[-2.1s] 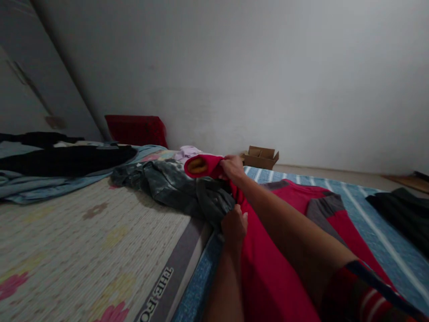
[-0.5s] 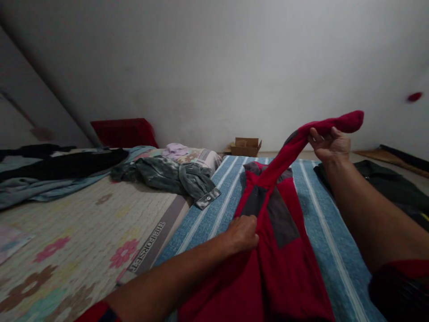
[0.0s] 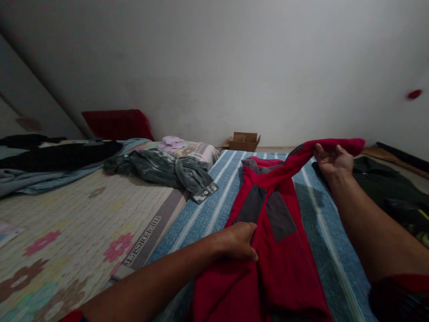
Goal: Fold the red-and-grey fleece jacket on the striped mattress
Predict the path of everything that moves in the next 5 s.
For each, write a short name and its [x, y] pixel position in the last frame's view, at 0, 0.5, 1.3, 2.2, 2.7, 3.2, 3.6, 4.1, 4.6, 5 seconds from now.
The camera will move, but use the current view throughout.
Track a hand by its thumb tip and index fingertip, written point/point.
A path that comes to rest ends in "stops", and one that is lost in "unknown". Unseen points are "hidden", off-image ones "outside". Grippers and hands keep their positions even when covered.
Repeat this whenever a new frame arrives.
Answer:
red-and-grey fleece jacket: [263, 228] [269, 240] [267, 248] [270, 241] [270, 246] [270, 246] [270, 246] [270, 246] [268, 240] [269, 240]
left hand: [256, 266]/[258, 241] [241, 256]/[246, 245] [236, 274]/[243, 269] [242, 284]/[247, 267] [244, 299]/[250, 274] [242, 300]/[247, 272] [243, 303]/[247, 270] [230, 284]/[239, 266] [262, 309]/[258, 272] [258, 304]/[256, 271]
right hand: [334, 151]/[333, 149] [288, 204]/[289, 209] [250, 274]/[249, 250] [262, 268]/[251, 257] [263, 273]/[251, 269] [262, 268]/[254, 267] [258, 296]/[252, 303] outside outside outside

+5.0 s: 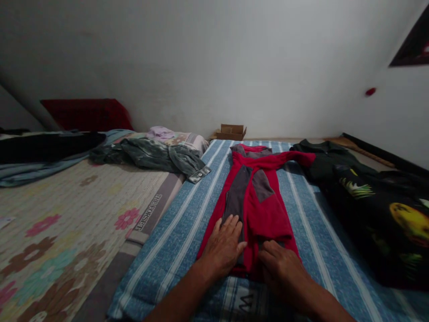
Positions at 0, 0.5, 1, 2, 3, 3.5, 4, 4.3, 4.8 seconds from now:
left hand: [245, 243]/[244, 225] [241, 244]/[241, 224] [239, 201]/[240, 197] [240, 187]/[241, 182] [238, 191]/[241, 184] [239, 192]/[242, 184] [241, 190]/[244, 186] [245, 187]/[246, 185] [246, 186]/[247, 184]
right hand: [270, 266]/[261, 268] [262, 265]/[259, 267] [272, 233]/[274, 240] [273, 187]/[271, 185] [244, 176]/[241, 178] [244, 177]/[242, 179] [250, 185]/[252, 190] [286, 256]/[286, 258] outside

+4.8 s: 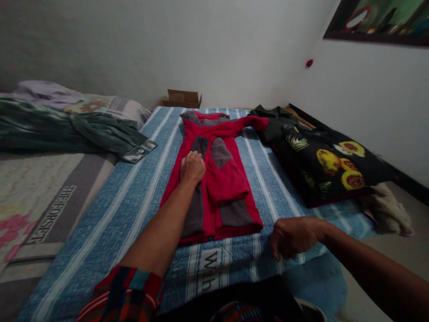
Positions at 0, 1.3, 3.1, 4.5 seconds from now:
red-and-grey fleece jacket: [211, 170] [211, 170] [210, 160] [203, 156]
left hand: [201, 160]/[203, 158] [200, 162]/[201, 161] [200, 165]/[202, 156] [198, 163]/[193, 157]
right hand: [289, 256]/[285, 267] [257, 233]/[256, 236] [180, 114]/[182, 117] [180, 121]/[179, 120]

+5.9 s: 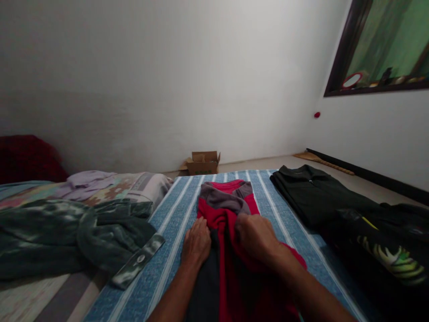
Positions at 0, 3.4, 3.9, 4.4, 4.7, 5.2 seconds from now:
red-and-grey fleece jacket: [229, 250] [234, 265] [235, 268] [233, 268] [236, 287] [225, 300]
left hand: [205, 229]/[206, 221] [244, 195]/[242, 191] [247, 194]/[247, 191] [254, 217]/[256, 208] [245, 265]/[237, 270] [216, 265]/[218, 265]

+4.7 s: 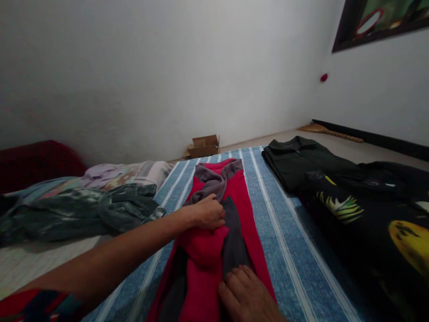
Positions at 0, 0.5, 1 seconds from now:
red-and-grey fleece jacket: [214, 240] [205, 248] [207, 247]
left hand: [223, 225]/[216, 228] [198, 226]/[201, 226] [199, 209]/[199, 198]
right hand: [222, 298]/[219, 291] [224, 255]/[220, 249] [229, 242]/[227, 238]

